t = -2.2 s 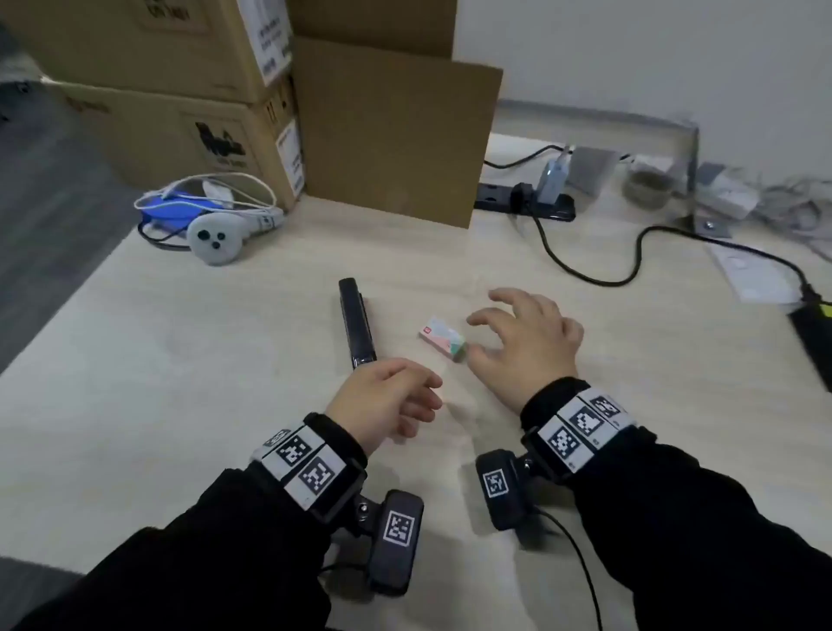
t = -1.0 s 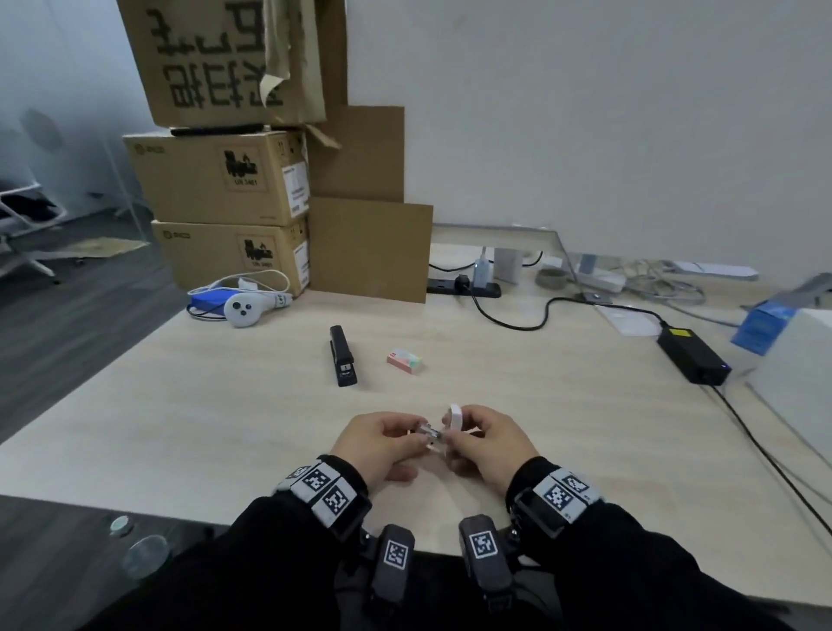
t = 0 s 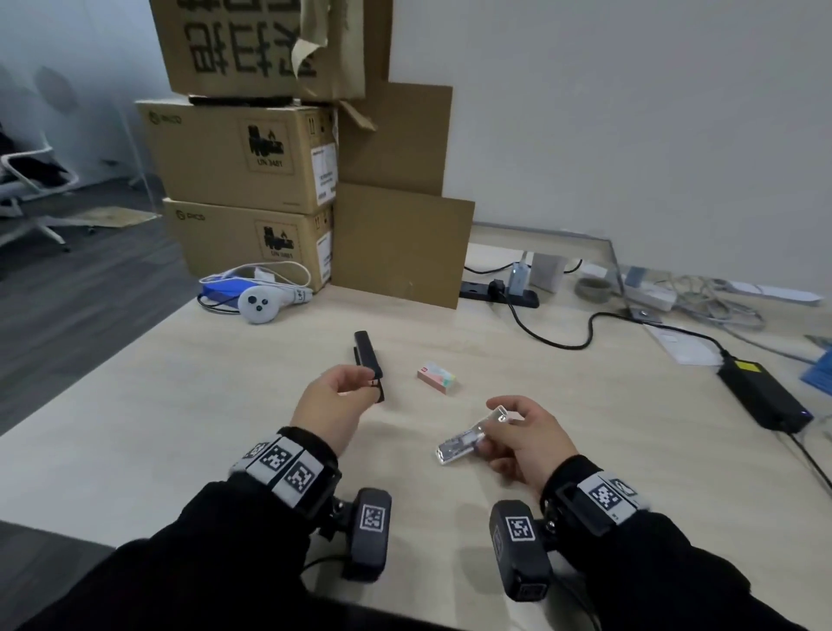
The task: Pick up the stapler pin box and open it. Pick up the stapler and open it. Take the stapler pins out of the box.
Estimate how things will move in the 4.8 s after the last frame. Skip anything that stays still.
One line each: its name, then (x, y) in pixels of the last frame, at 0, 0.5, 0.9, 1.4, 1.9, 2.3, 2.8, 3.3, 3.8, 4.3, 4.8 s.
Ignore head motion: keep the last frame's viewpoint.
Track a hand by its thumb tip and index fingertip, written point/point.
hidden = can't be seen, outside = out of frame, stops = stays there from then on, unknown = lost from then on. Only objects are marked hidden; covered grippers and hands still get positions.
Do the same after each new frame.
black stapler: (368, 362) (359, 363) (398, 400) (426, 390) (449, 398) (448, 397) (450, 423) (430, 438) stops
small pink and white staple box: (435, 377) (435, 377) (435, 377) (435, 377) (435, 377) (435, 377) (435, 377) (436, 378) (438, 381) (428, 373) (428, 412)
small white stapler: (471, 436) (440, 469) stops
left hand: (374, 388)/(376, 375) (360, 371)/(361, 376) (374, 396)/(384, 384) (408, 388)/(415, 364) (406, 391)/(411, 379) (399, 385)/(407, 379) (398, 442)/(397, 441) (399, 424)/(397, 431) (382, 416)/(385, 427) (369, 416)/(374, 427) (409, 410)/(407, 402)
right hand: (483, 424)/(485, 407) (493, 418)/(488, 410) (396, 401)/(398, 371) (426, 389)/(421, 387) (469, 348)/(460, 353) (486, 356)/(498, 307) (511, 389)/(500, 379) (442, 370)/(449, 379) (426, 381)/(440, 374) (413, 376)/(422, 365) (439, 422)/(430, 405)

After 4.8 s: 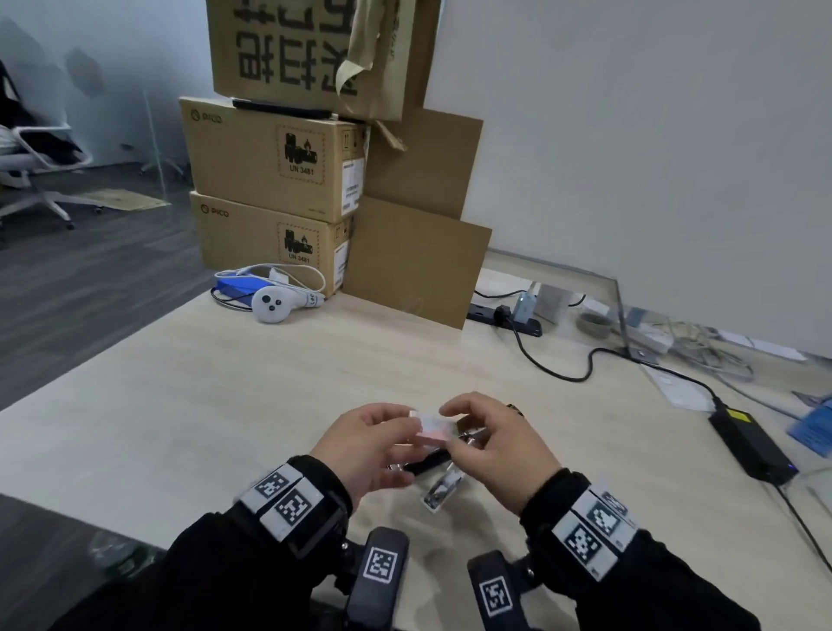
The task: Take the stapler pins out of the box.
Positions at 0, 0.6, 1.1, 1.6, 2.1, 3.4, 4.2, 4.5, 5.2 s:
small pink and white staple box: (433, 428) (442, 442) (443, 442) (441, 443) (444, 439) (442, 440) (458, 448) (458, 453) (556, 459)
left hand: (420, 424)/(418, 416) (430, 441)/(429, 427) (406, 432)/(408, 424) (396, 443)/(408, 440) (415, 434)/(406, 440) (422, 431)/(411, 437) (392, 419)/(397, 416) (427, 432)/(412, 442) (428, 430)/(423, 439)
right hand: (447, 438)/(440, 421) (453, 440)/(460, 444) (459, 440)/(454, 429) (460, 444)/(459, 434) (460, 438)/(458, 427) (452, 442)/(453, 430) (472, 458)/(471, 447) (468, 458)/(467, 447) (576, 469)/(573, 458)

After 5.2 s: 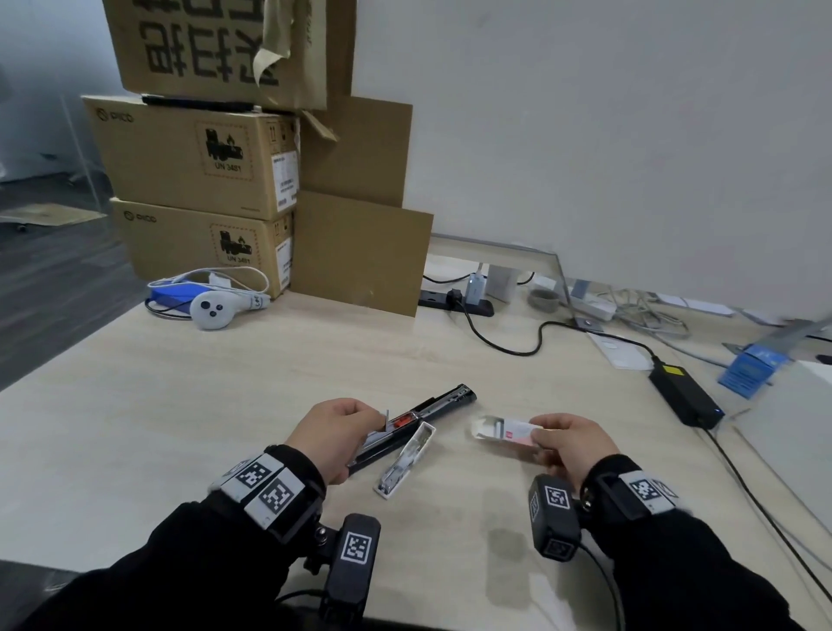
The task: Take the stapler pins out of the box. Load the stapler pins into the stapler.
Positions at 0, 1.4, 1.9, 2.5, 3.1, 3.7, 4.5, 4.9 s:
small white stapler: (406, 459) (406, 459) (406, 459) (400, 469) (405, 461) (409, 459) (392, 479) (449, 454)
strip of silver staples: (386, 423) (386, 435) hidden hidden hidden hidden hidden (343, 455)
left hand: (381, 418)/(376, 428) (380, 442)/(383, 447) (384, 463)/(383, 465) (394, 480)/(391, 483) (396, 482)/(388, 484) (394, 479)/(390, 482) (372, 457)/(375, 466) (345, 423)/(369, 443)
right hand: (532, 439)/(528, 429) (382, 442)/(377, 431) (416, 444)/(420, 449) (415, 444)/(419, 455) (407, 459)/(414, 464) (429, 422)/(432, 444) (393, 480)/(406, 475) (437, 454)/(451, 453)

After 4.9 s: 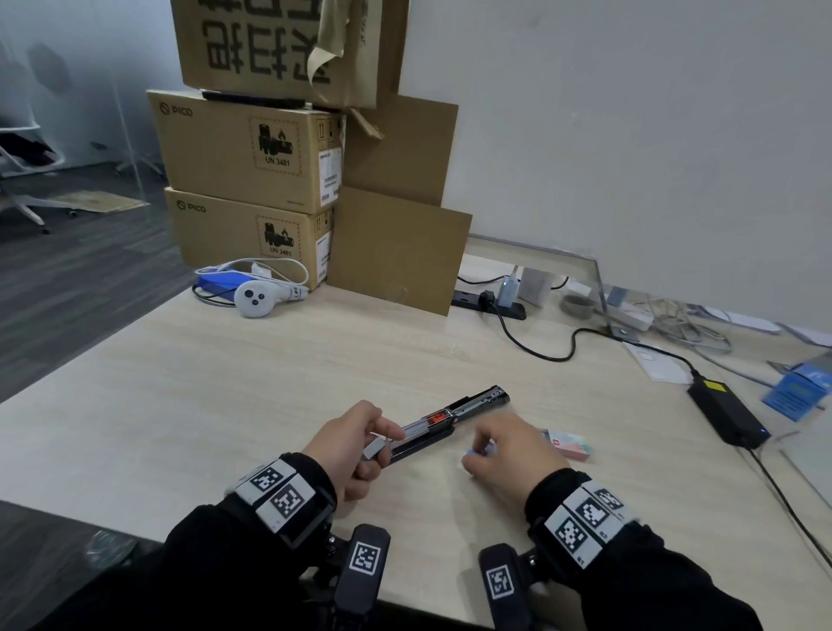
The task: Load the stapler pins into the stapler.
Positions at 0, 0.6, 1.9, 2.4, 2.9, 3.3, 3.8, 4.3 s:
black stapler: (442, 422) (442, 422) (406, 426) (408, 429) (411, 430) (413, 432) (410, 437) (462, 405)
small white stapler: (481, 451) (526, 442) stops
strip of silver staples: (374, 446) (385, 445) (436, 413) (437, 414) (438, 411) (436, 414) (410, 428) hidden
left hand: (377, 415)/(399, 436) (389, 397)/(408, 426) (398, 439)/(392, 439) (397, 440)/(392, 442) (397, 438)/(390, 440) (397, 439)/(390, 441) (397, 439)/(389, 441) (348, 395)/(368, 424)
right hand: (466, 452)/(480, 452) (394, 445)/(406, 452) (448, 401)/(447, 410) (448, 402)/(448, 411) (447, 399)/(454, 410) (446, 406)/(448, 414) (419, 413)/(427, 427) (355, 435)/(358, 433)

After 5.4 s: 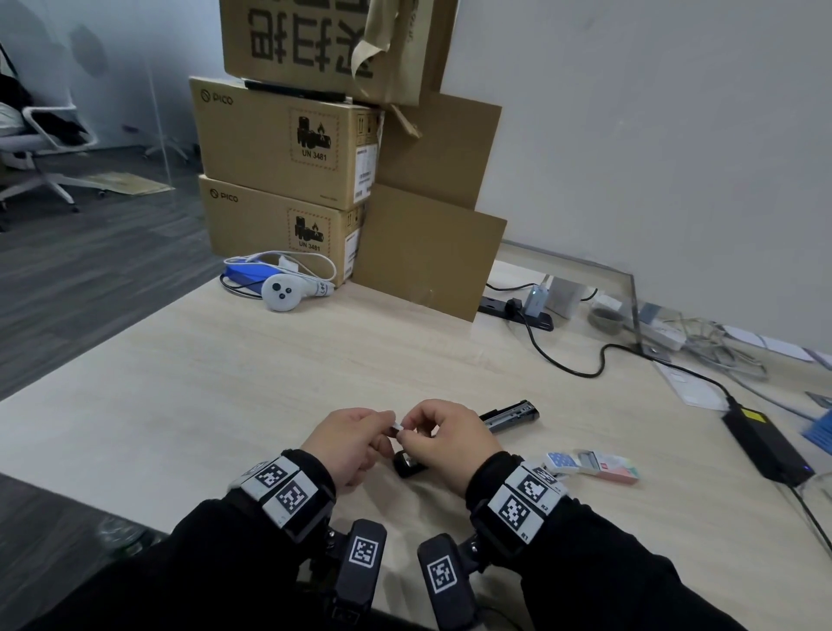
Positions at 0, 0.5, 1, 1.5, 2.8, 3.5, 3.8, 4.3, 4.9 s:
black stapler: (494, 420) (494, 420) (447, 446) (448, 446) (504, 418) (504, 418) (504, 418) (504, 418) (448, 449)
strip of silver staples: (397, 427) (431, 418) (466, 425) (466, 425) (429, 445) hidden hidden hidden (464, 425)
left hand: (391, 412)/(397, 434) (404, 421)/(404, 438) (425, 452)/(416, 452) (425, 451)/(415, 452) (420, 424)/(408, 442) (382, 362)/(416, 401) (408, 392)/(425, 408) (428, 420)/(428, 420) (425, 453)/(427, 445)
right hand: (399, 432)/(404, 439) (439, 411)/(439, 420) (479, 421)/(475, 431) (477, 421)/(478, 433) (453, 426)/(457, 445) (392, 454)/(389, 443) (407, 440)/(404, 444) (433, 424)/(433, 430) (470, 421)/(471, 433)

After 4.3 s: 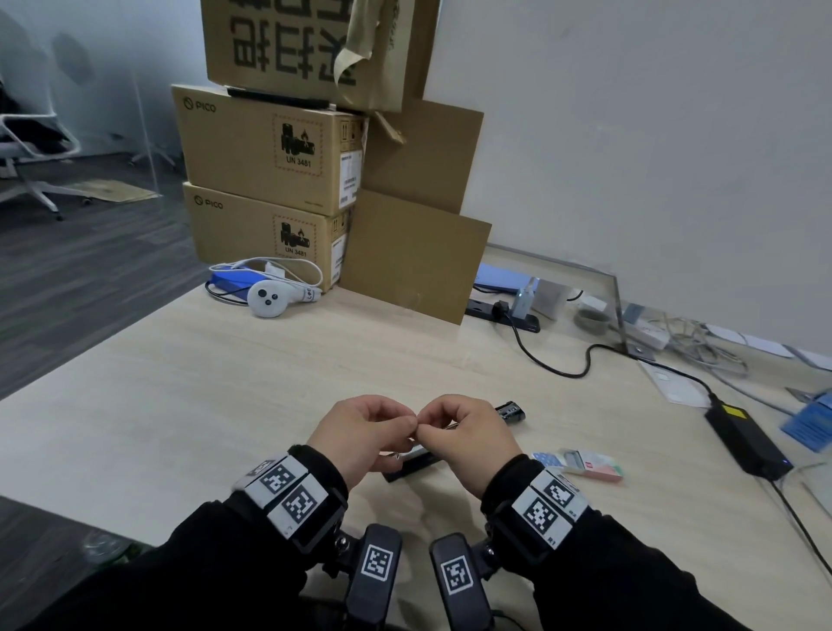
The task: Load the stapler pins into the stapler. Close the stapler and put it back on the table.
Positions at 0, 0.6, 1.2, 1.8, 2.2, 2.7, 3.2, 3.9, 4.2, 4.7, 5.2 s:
black stapler: (422, 457) (433, 452) (433, 452) (427, 454) (445, 442) (449, 439) (451, 432) (455, 421) (454, 418) (440, 430) (434, 434)
strip of silver staples: hidden (450, 427) (449, 431) (422, 445) (421, 448) (421, 450) hidden hidden hidden hidden hidden
left hand: (413, 423)/(413, 423) (411, 456)/(412, 448) (410, 457)/(409, 452) (410, 457)/(409, 456) (409, 457)/(407, 455) (412, 462)/(410, 461) (413, 451)/(440, 436) stops
right hand: (417, 427)/(418, 433) (456, 423)/(457, 435) (456, 427)/(460, 435) (442, 433)/(445, 437) (492, 412)/(487, 407) (500, 400)/(527, 396) (486, 406)/(485, 418) (488, 388)/(501, 377) (481, 385)/(478, 374) (442, 410)/(441, 392) (440, 431)/(431, 407)

